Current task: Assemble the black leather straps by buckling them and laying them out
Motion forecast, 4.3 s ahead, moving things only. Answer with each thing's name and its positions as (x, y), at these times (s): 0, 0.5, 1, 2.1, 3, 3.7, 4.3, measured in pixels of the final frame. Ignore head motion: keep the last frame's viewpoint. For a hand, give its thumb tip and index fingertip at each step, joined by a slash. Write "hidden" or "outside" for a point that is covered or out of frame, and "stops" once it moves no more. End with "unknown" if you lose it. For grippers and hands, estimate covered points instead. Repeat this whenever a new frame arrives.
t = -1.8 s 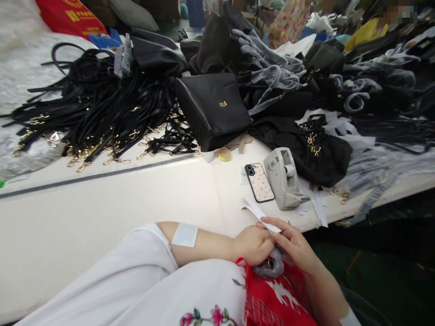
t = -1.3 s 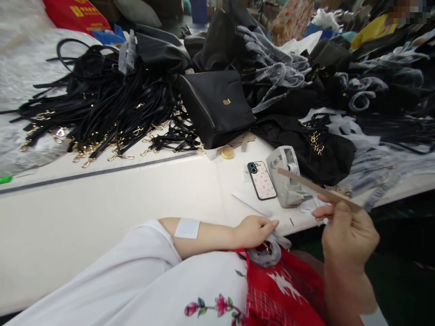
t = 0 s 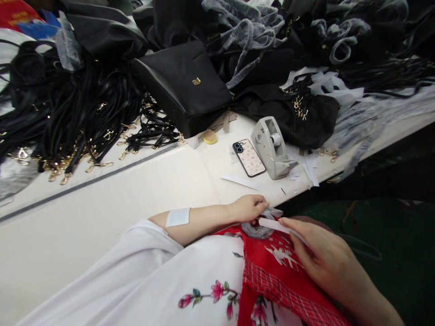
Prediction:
plastic-sleeved black strap with gold clasps: (259, 227) (258, 227) (260, 229) (272, 226) (265, 213) (255, 196) (257, 192)
white paper strip: (280, 228) (268, 234) (271, 252) (277, 210) (270, 208) (265, 188) (262, 187)
left hand: (269, 205)/(266, 213) (269, 207)/(266, 214) (274, 215)/(275, 219) (277, 212)/(271, 223) (272, 216)/(270, 218) (270, 181)/(276, 189) (270, 183)/(272, 184)
right hand: (296, 240)/(281, 224) (288, 250)/(267, 235) (269, 236)/(254, 229) (278, 204)/(274, 208) (278, 213)/(267, 207) (270, 205)/(268, 181) (289, 158)/(287, 162)

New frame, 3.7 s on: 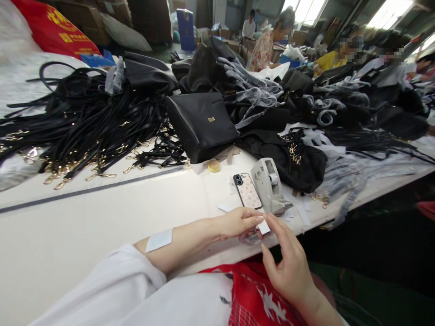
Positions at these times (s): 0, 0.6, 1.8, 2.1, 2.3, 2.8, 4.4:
plastic-sleeved black strap with gold clasps: (253, 234) (254, 228) (257, 219) (256, 214) (253, 213) (263, 227) (297, 164)
white paper strip: (263, 226) (260, 225) (258, 216) (256, 214) (255, 214) (265, 234) hidden
white paper strip: (226, 208) (226, 208) (226, 208) (226, 208) (226, 208) (226, 208) (232, 219)
left hand: (269, 221)/(274, 230) (269, 222)/(269, 223) (265, 220)/(265, 211) (264, 221)/(263, 204) (261, 223)/(261, 204) (269, 239)/(276, 218) (208, 187)/(205, 190)
right hand: (267, 247)/(267, 220) (285, 199)/(284, 203) (262, 229)/(259, 238) (262, 228)/(257, 230) (261, 225)/(255, 228) (263, 222)/(260, 234) (251, 228)/(248, 216)

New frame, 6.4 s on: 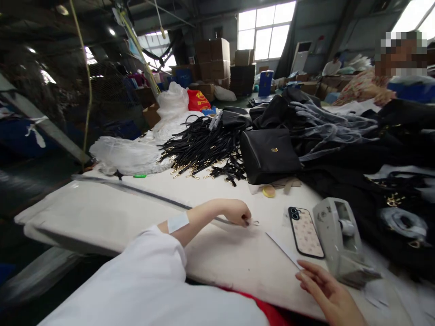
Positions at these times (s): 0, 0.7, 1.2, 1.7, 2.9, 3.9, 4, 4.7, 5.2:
plastic-sleeved black strap with gold clasps: (156, 197) hidden outside (379, 309) outside (408, 322) outside (355, 275) (416, 317)
white paper strip: (285, 254) (282, 227) stops
left hand: (247, 230)/(246, 229) outside/(431, 260) outside (375, 252)/(373, 276) (396, 323)/(370, 321) (396, 300)/(371, 292) outside/(371, 314) (363, 227)/(385, 255) (412, 307)/(360, 309)

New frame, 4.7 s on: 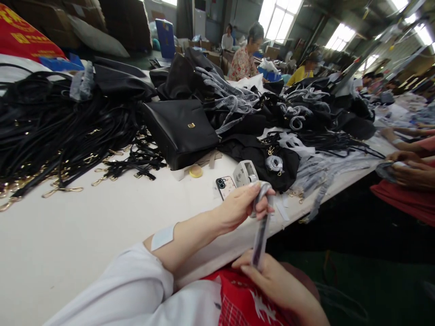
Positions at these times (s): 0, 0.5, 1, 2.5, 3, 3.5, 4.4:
plastic-sleeved black strap with gold clasps: (262, 222) (288, 226) (271, 221) (266, 210) (261, 197) (264, 195) (259, 267)
left hand: (262, 186)/(274, 198) (288, 227)/(267, 242) (268, 189)/(276, 223) (262, 184)/(264, 219) (253, 172)/(272, 196) (268, 197)/(274, 201) (277, 259)/(266, 273)
right hand: (246, 267)/(238, 272) (309, 228)/(306, 215) (256, 242)/(248, 246) (282, 229)/(280, 221) (264, 221)/(261, 219) (254, 236)/(241, 249) (266, 262)/(260, 239)

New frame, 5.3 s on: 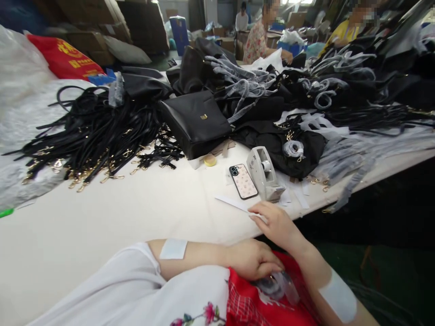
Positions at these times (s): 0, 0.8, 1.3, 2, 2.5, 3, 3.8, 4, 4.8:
plastic-sleeved black strap with gold clasps: (274, 284) (236, 203) (244, 196) (263, 195) (259, 219) (261, 241) (268, 253) (269, 245) (260, 218)
white paper strip: (238, 206) (257, 203) (259, 216) (260, 217) (269, 211) (264, 220) (266, 239) (267, 240) (264, 214)
left hand: (280, 269)/(284, 276) (235, 188)/(239, 191) (246, 195)/(247, 189) (252, 194)/(256, 189) (260, 206)/(265, 204) (264, 232)/(266, 232) (264, 253)/(274, 221) (268, 252)/(268, 234) (260, 217)/(271, 209)
right hand: (253, 215)/(249, 213) (270, 212)/(273, 219) (258, 211)/(257, 221) (257, 205)/(253, 206) (270, 217)/(265, 210) (267, 225)/(269, 234) (266, 236)/(265, 230) (268, 235)/(271, 241) (275, 225)/(263, 212)

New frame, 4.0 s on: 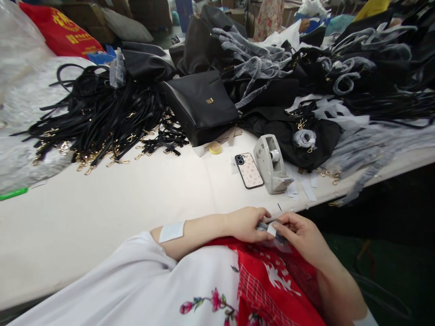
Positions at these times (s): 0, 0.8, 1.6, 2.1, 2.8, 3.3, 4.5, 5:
plastic-sleeved black strap with gold clasps: (273, 235) (266, 208) (262, 208) (269, 192) (271, 192) (292, 197) (298, 131) hidden
white paper strip: (272, 230) (270, 205) (265, 205) (269, 193) (270, 190) (287, 206) hidden hidden
left hand: (272, 242)/(273, 224) (266, 207)/(277, 200) (271, 206)/(270, 200) (273, 192)/(272, 186) (278, 195)/(272, 190) (288, 209)/(296, 198) (253, 200)/(257, 181) (221, 195)/(224, 186)
right hand: (273, 226)/(275, 231) (281, 216)/(269, 203) (293, 173)/(287, 177) (298, 197)/(292, 199) (274, 202)/(269, 209) (277, 195)/(277, 199) (314, 130)/(310, 132) unknown

